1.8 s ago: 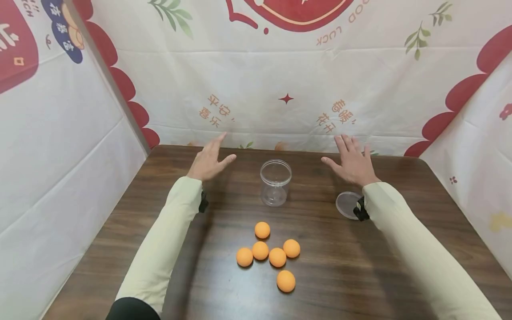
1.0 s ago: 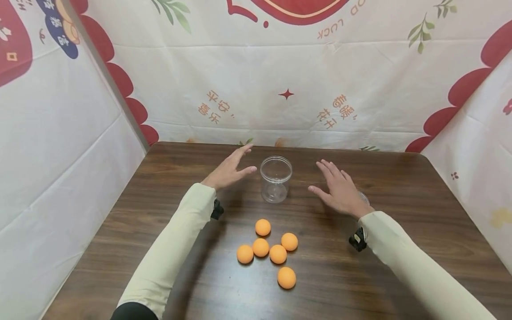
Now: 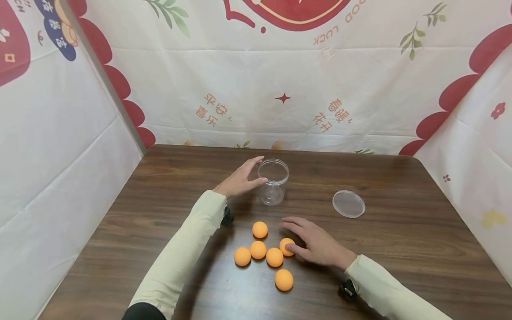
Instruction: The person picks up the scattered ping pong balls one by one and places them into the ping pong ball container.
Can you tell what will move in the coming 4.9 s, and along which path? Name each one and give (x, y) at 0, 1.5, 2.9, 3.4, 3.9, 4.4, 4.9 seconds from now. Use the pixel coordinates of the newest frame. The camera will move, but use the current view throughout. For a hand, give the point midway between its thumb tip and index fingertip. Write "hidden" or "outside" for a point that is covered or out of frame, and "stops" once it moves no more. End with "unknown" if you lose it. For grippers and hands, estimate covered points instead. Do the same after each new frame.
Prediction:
orange ping pong ball: (286, 246) (288, 247) (297, 177) (288, 166) (282, 165) (281, 165) (269, 184)
right hand: (290, 235) (290, 247) (300, 181) (293, 170) (287, 167) stops

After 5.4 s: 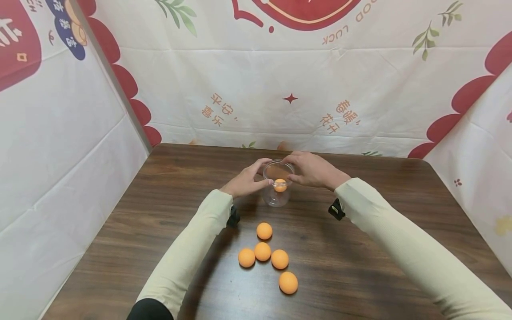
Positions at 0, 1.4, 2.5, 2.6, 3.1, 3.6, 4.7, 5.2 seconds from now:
orange ping pong ball: (279, 260) (279, 260) (279, 260) (279, 260) (281, 261) (282, 262) (292, 235) (302, 212)
right hand: (293, 172) (292, 215) (281, 262) (281, 262) (284, 264) (283, 265) (294, 237) (303, 214)

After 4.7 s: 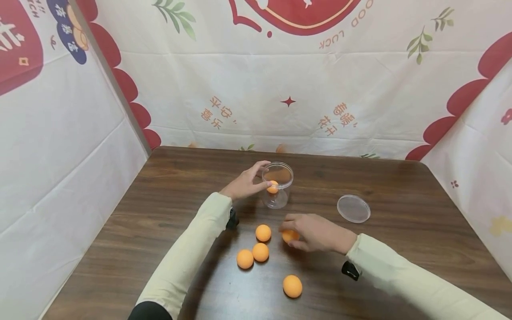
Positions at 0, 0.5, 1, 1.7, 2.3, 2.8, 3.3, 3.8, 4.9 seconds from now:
orange ping pong ball: (290, 236) (300, 213) (304, 196) (304, 175) (292, 170) (288, 171) (286, 172) (281, 197) (281, 197)
right hand: (292, 238) (302, 215) (306, 197) (307, 177) (294, 172) (290, 172) (289, 174) (290, 176) (293, 177)

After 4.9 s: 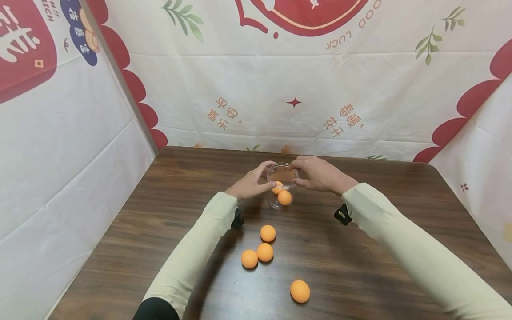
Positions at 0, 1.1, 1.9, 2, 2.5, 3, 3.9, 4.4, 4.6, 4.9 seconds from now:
orange ping pong ball: (300, 292) (300, 292) (300, 292) (300, 292) (300, 292) (301, 293) (302, 289) (303, 268) (305, 257) (310, 237)
right hand: (298, 178) (302, 212) (296, 254) (296, 261) (296, 287) (297, 302) (305, 301) (307, 277) (307, 264) (311, 244)

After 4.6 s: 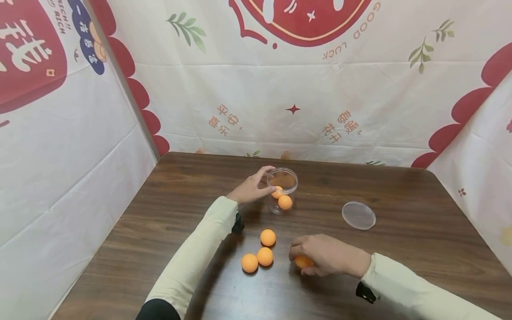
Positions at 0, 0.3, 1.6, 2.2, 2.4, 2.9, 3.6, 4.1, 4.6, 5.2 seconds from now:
orange ping pong ball: (304, 260) (309, 240) (309, 183) (298, 174) (296, 175) (292, 177) (276, 196) stops
right hand: (305, 267) (310, 247) (311, 188) (300, 179) (297, 179) (293, 181) (295, 179) (300, 179) (301, 178) (297, 182)

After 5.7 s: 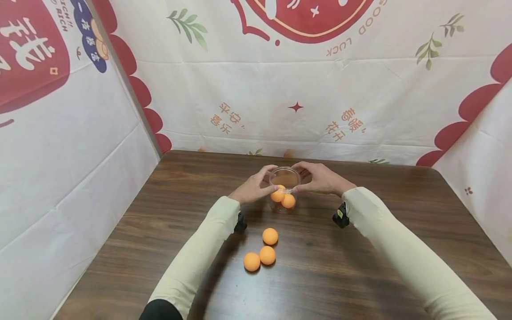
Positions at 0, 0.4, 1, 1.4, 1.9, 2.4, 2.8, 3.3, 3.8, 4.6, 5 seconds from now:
orange ping pong ball: (270, 236) (270, 236) (270, 236) (270, 236) (270, 236) (270, 236) (270, 236) (271, 237) (270, 237) (265, 200) (267, 183)
left hand: (286, 177) (286, 177) (285, 177) (275, 181) (275, 194) (287, 215) (289, 229) (286, 235) (284, 238) (282, 201) (284, 185)

